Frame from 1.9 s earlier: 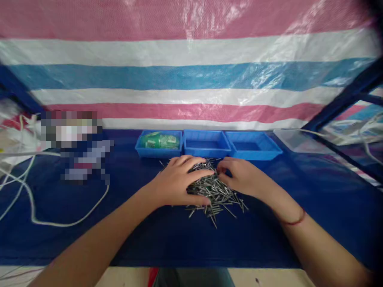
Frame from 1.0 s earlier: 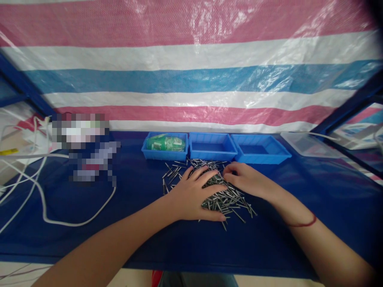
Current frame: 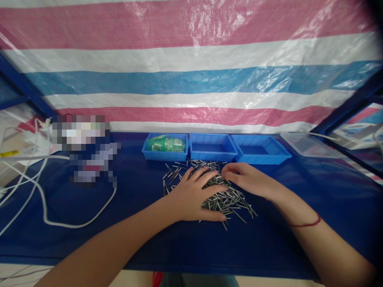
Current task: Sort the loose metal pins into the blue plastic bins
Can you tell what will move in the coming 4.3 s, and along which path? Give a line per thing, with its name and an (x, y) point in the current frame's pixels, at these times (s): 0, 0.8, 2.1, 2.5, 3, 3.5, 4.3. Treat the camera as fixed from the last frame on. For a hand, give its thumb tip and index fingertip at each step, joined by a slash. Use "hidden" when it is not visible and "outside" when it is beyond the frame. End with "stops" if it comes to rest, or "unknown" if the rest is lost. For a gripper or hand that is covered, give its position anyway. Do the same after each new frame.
small green plastic packet: hidden hidden (213, 167) (212, 161) (211, 157) (208, 161) (157, 126)
left hand: (226, 224)/(228, 189) (227, 223)/(228, 189) (205, 168)/(204, 172) (202, 165)/(202, 171) (201, 160)/(201, 165) (201, 163)/(199, 157) (151, 128)/(152, 125)
right hand: (224, 175)/(222, 181) (221, 177)/(219, 175) (224, 164)/(222, 159) (223, 162)/(226, 169) (225, 160)/(220, 157) (221, 166)/(217, 155) (225, 161)/(226, 149)

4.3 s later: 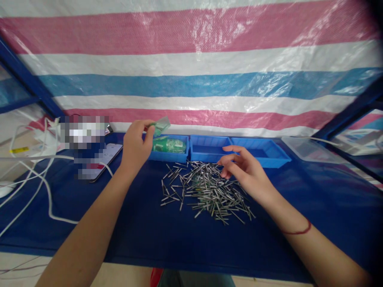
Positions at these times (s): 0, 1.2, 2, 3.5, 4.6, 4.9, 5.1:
small green plastic packet: (159, 127) (174, 146) (172, 143) stops
small green plastic packet: hidden hidden hidden (199, 168) (208, 165) (209, 162) (211, 159)
left hand: (153, 129)/(155, 126) (178, 151)/(181, 149) (197, 180)/(193, 174) (191, 163)/(192, 165) (200, 162)/(200, 159) (201, 162)/(199, 169) (202, 163)/(202, 167)
right hand: (224, 162)/(225, 151) (219, 177)/(213, 179) (212, 182)/(211, 184) (215, 175)/(214, 180) (217, 166)/(221, 179) (218, 165)/(220, 176) (222, 161)/(218, 159)

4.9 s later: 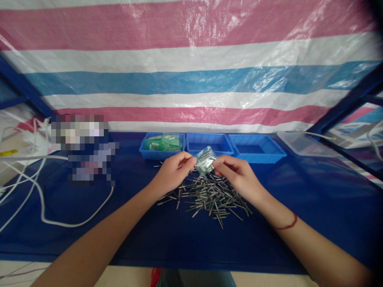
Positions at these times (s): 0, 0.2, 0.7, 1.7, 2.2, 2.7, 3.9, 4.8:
pile of metal pins: (209, 195) (209, 195) (209, 195) (209, 195) (203, 189) (203, 190) (207, 192) (207, 192)
small green plastic packet: (205, 160) (207, 157) (204, 159) (167, 143) stops
small green plastic packet: hidden hidden hidden hidden hidden (196, 178) (201, 163) (201, 159)
left hand: (197, 160)/(195, 168) (198, 161)/(198, 165) (198, 163)/(196, 155) (166, 144)/(168, 143) (193, 180)/(189, 184) (189, 167)/(186, 172) (193, 160)/(193, 158) (195, 160)/(196, 148)
right hand: (214, 162)/(216, 174) (217, 159)/(214, 157) (214, 162)/(213, 158) (216, 165)/(212, 164) (209, 203)/(209, 196) (208, 195)/(211, 193) (210, 168)/(215, 179) (213, 161)/(209, 154)

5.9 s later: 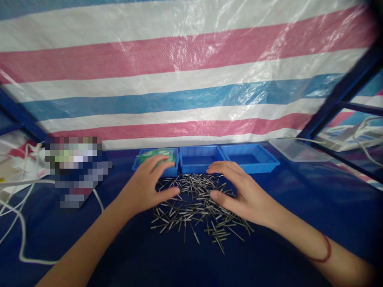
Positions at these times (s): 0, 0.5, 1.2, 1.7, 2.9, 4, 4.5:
pile of metal pins: (199, 210) (199, 206) (196, 204) (199, 196) (198, 197) (199, 199) (201, 199)
left hand: (174, 190)/(172, 166) (174, 240)/(175, 187) (200, 228)/(198, 194) (193, 210)/(180, 182) (195, 205)/(184, 179) (200, 211)/(195, 184) (201, 202)/(199, 186)
right hand: (213, 196)/(208, 177) (234, 251)/(212, 189) (209, 216)/(195, 195) (212, 208)/(210, 179) (209, 215)/(203, 185) (207, 219)/(194, 183) (207, 210)/(195, 188)

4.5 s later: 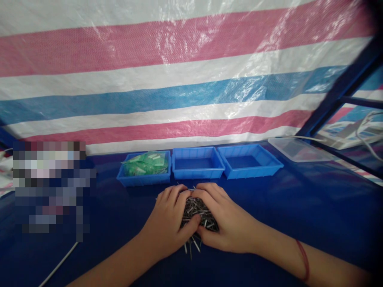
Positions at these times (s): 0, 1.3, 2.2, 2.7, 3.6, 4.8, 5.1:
pile of metal pins: (196, 215) (202, 223) stops
single metal pin: hidden hidden (238, 213) (242, 221) (184, 199) (184, 178) (187, 175)
left hand: (196, 216)/(194, 196) (218, 266)/(209, 201) (221, 256)/(206, 195) (211, 231)/(207, 199) (187, 204)/(187, 199) (178, 191)/(180, 179) (176, 195)/(183, 194)
right hand: (204, 227)/(190, 200) (215, 171)/(210, 156) (239, 207)/(236, 211) (245, 219)/(239, 217) (185, 208)/(189, 209) (191, 177)/(192, 179) (198, 167)/(196, 160)

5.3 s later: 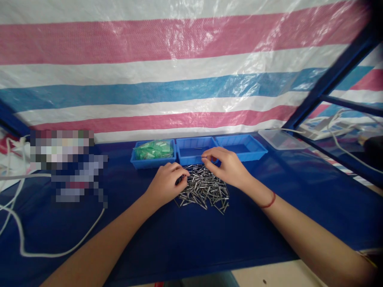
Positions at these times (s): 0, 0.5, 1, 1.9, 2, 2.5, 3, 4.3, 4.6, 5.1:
single metal pin: hidden hidden (192, 171) (191, 168) (192, 168) (203, 152) (203, 153) hidden hidden hidden
left hand: (186, 178)/(189, 178) (189, 180)/(191, 179) (189, 178)/(190, 169) (187, 173)/(190, 170) (187, 173)/(190, 170) (186, 170)/(189, 163) (188, 175)/(192, 172) (199, 184)/(193, 175) (196, 179)/(191, 173) (190, 174)/(189, 174)
right hand: (205, 160)/(202, 162) (198, 180)/(195, 178) (198, 174)/(197, 177) (194, 173)/(194, 171) (195, 172)/(196, 170) (205, 156)/(204, 154) (209, 171)/(201, 174) (196, 170)/(192, 173) (196, 166)/(195, 169) (194, 169)/(193, 175)

